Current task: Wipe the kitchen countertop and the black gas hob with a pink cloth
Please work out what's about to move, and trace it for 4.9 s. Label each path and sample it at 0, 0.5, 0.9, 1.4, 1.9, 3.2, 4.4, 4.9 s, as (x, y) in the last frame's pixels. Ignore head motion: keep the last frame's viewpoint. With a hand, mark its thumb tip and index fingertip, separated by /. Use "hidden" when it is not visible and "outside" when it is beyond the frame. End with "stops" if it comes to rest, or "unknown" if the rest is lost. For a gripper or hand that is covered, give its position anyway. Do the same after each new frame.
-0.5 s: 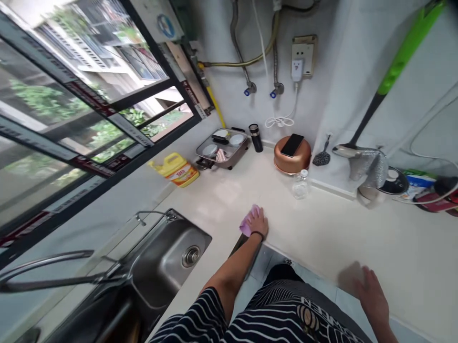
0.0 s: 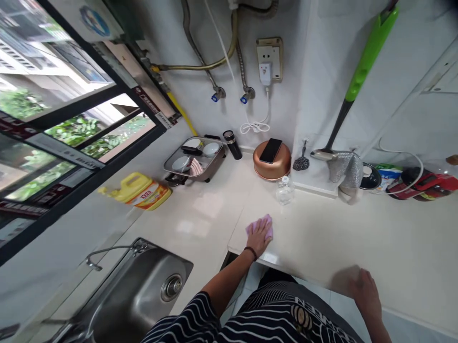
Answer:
pink cloth: (260, 228) (300, 220) (305, 200) (295, 224) (295, 238) (310, 212) (343, 216) (364, 200)
left hand: (269, 238)/(271, 223) (309, 233)/(314, 220) (314, 209)/(317, 199) (301, 235)/(307, 225) (301, 249)/(305, 238) (322, 218)/(320, 209) (353, 227)/(355, 216) (376, 211)/(377, 202)
right hand: (351, 278)/(358, 270) (349, 285)/(353, 272) (350, 288)/(353, 273) (347, 289)/(350, 265) (345, 295)/(351, 273) (371, 300)/(377, 282) (379, 311)/(379, 300) (382, 327)/(384, 318)

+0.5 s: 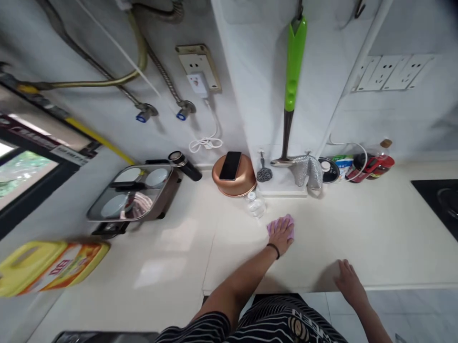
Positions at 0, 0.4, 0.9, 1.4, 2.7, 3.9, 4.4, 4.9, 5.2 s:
pink cloth: (281, 229) (281, 207) (276, 235) (279, 251) (288, 217) (318, 211) (332, 191) (333, 215) (329, 245)
left hand: (292, 240)/(293, 225) (291, 213)/(292, 202) (284, 244)/(288, 232) (287, 260)/(289, 246) (300, 221)/(296, 211) (328, 220)/(328, 208) (343, 198)/(342, 190) (342, 226)/(344, 216) (339, 261)/(343, 246)
right hand: (337, 277)/(338, 262) (338, 280)/(338, 263) (336, 282)/(334, 257) (336, 291)/(336, 265) (357, 285)/(358, 266) (365, 293)/(363, 281) (370, 308)/(370, 296) (370, 299)/(366, 283) (378, 295)/(370, 279)

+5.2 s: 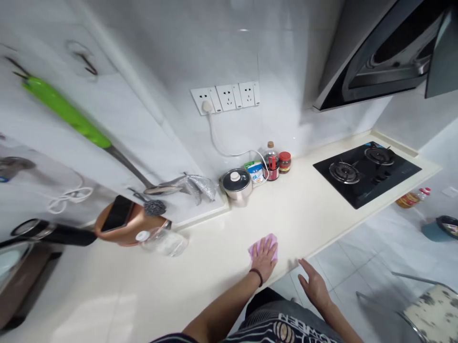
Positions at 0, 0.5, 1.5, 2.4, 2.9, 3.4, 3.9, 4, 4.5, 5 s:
pink cloth: (263, 249) (268, 256) (273, 196) (281, 181) (316, 219) (288, 206) (324, 220) (328, 220) (328, 221) (341, 219)
left hand: (274, 259)/(276, 243) (278, 268)/(282, 252) (283, 199)/(281, 192) (289, 184)/(288, 178) (326, 232)/(329, 220) (297, 213)/(298, 205) (341, 228)/(333, 216) (344, 224)/(338, 213) (276, 238)/(268, 229) (274, 244)/(267, 236)
right hand: (301, 275)/(296, 263) (321, 283)/(317, 271) (335, 273)/(333, 266) (335, 269)/(335, 266) (333, 264)/(332, 259) (335, 257)/(331, 250) (358, 258)/(351, 251) (359, 256)/(352, 248) (327, 232)/(319, 223) (336, 228)/(333, 219)

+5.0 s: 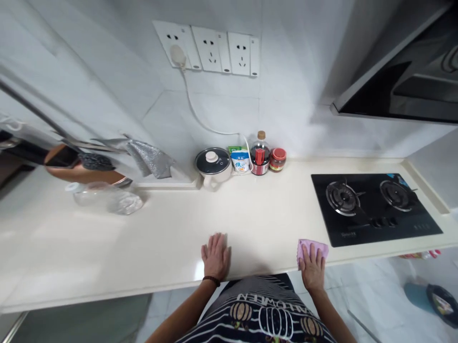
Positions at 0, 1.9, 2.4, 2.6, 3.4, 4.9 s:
pink cloth: (312, 252) (313, 165) (304, 170) (303, 174) hidden (276, 201)
right hand: (302, 259)/(304, 246) (304, 170)/(304, 164) (296, 173)/(299, 168) (296, 179)/(298, 173) unknown

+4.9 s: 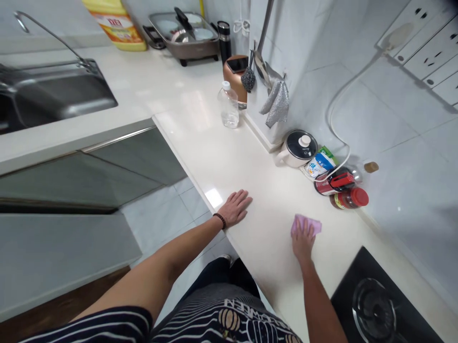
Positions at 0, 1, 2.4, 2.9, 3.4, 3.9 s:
pink cloth: (306, 226) (274, 239) (263, 217) (293, 176) (276, 216) (300, 304)
right hand: (295, 231)/(298, 221) (264, 249)/(264, 234) (251, 228)/(251, 214) (282, 180)/(286, 171) (265, 225)/(267, 211) (285, 301)/(293, 287)

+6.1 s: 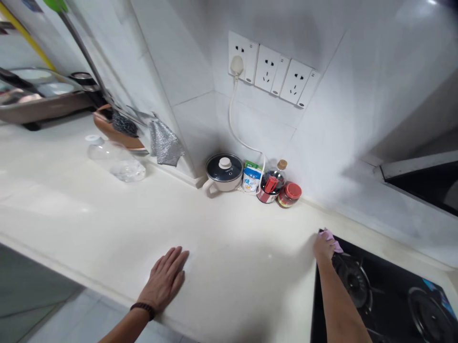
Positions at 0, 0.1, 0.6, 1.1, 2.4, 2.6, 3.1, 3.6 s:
pink cloth: (331, 240) (329, 244) (322, 295) (355, 340) outside outside (282, 337) outside
right hand: (319, 234)/(324, 232) (319, 241)/(322, 237) (308, 302)/(311, 282) (340, 335)/(344, 321) outside outside outside/(269, 338) outside/(345, 338)

